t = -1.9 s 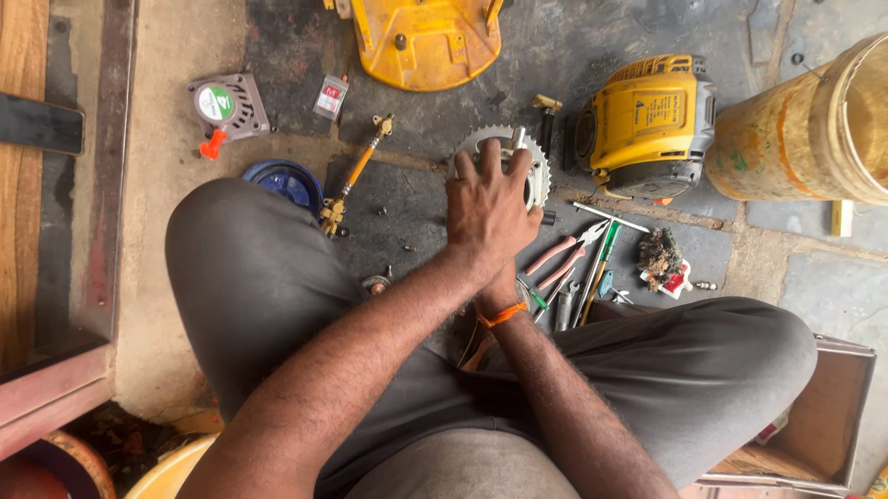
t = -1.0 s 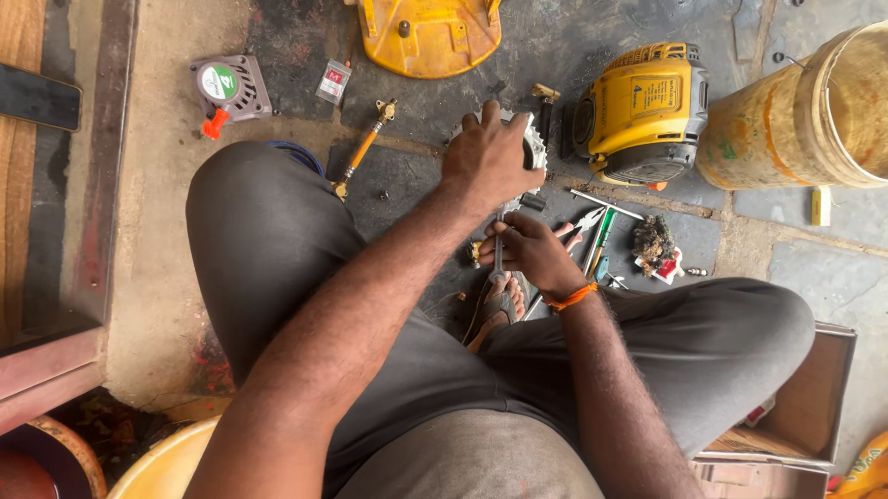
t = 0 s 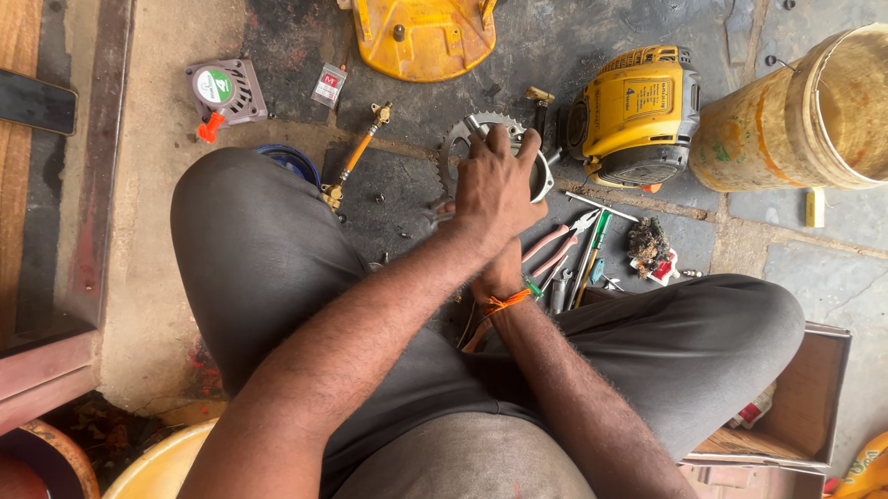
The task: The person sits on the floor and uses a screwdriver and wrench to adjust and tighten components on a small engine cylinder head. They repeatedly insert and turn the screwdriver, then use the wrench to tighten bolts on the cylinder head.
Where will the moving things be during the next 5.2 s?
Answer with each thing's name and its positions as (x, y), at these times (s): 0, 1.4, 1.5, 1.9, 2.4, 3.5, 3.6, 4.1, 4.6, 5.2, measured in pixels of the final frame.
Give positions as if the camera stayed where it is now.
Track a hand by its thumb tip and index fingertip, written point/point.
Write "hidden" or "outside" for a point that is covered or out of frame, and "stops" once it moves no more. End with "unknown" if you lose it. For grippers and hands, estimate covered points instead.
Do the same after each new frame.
silver metal housing with toothed disc: (508, 164) (515, 165) (516, 165) (515, 159) (515, 167) (525, 166) (526, 165) (521, 164) (528, 162) (528, 160)
steel open-ended wrench: (451, 211) hidden hidden hidden (460, 226) hidden hidden (468, 230) (471, 213) (457, 194)
left hand: (536, 205)/(520, 134) (537, 215)/(527, 142) (549, 219)/(530, 141) (560, 200)/(517, 133) (544, 167)/(517, 106) (531, 216)/(526, 125) (531, 217)/(525, 126) (540, 171)/(518, 109) (532, 172)/(528, 113) (547, 185)/(530, 116)
right hand: (469, 212)/(464, 196) (507, 235)/(510, 209) (538, 232)/(538, 220) (542, 233)/(533, 231) (473, 218)/(470, 206) (482, 208)/(473, 199) (483, 207)/(473, 199) (491, 199)/(462, 206) (490, 195)/(465, 183) (479, 174)/(459, 161)

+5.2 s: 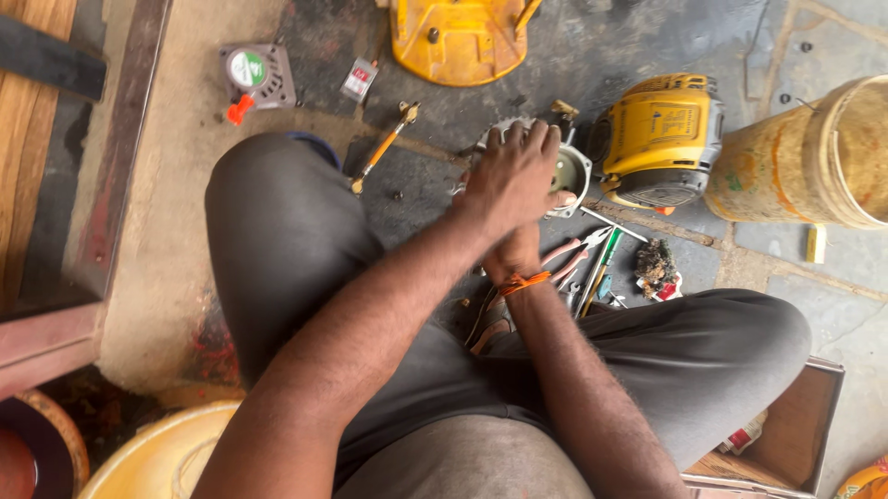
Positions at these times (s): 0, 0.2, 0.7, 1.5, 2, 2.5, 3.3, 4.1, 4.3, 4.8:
silver metal housing with toothed disc: (551, 173) (541, 170) (544, 173) (550, 165) (550, 165) (551, 165) (555, 166) (557, 165) (557, 163) (553, 195)
steel open-ended wrench: (477, 200) (473, 193) (492, 209) (521, 233) (545, 233) (570, 233) hidden (518, 221) (517, 216) (491, 218)
left hand: (567, 200)/(556, 130) (582, 230)/(608, 152) (562, 207)/(599, 165) (592, 208)/(605, 142) (579, 226)/(602, 139) (589, 218)/(602, 136) (580, 230)/(602, 132) (564, 218)/(577, 121) (559, 214)/(571, 120) (555, 245)/(567, 152)
right hand: (502, 182)/(482, 168) (499, 180)/(483, 167) (481, 207)/(476, 197) (521, 231)/(506, 228) (509, 205)/(495, 191) (563, 223)/(546, 235) (512, 194)/(494, 177) (530, 198)/(514, 194) (535, 186)/(520, 197) (520, 218)/(504, 226)

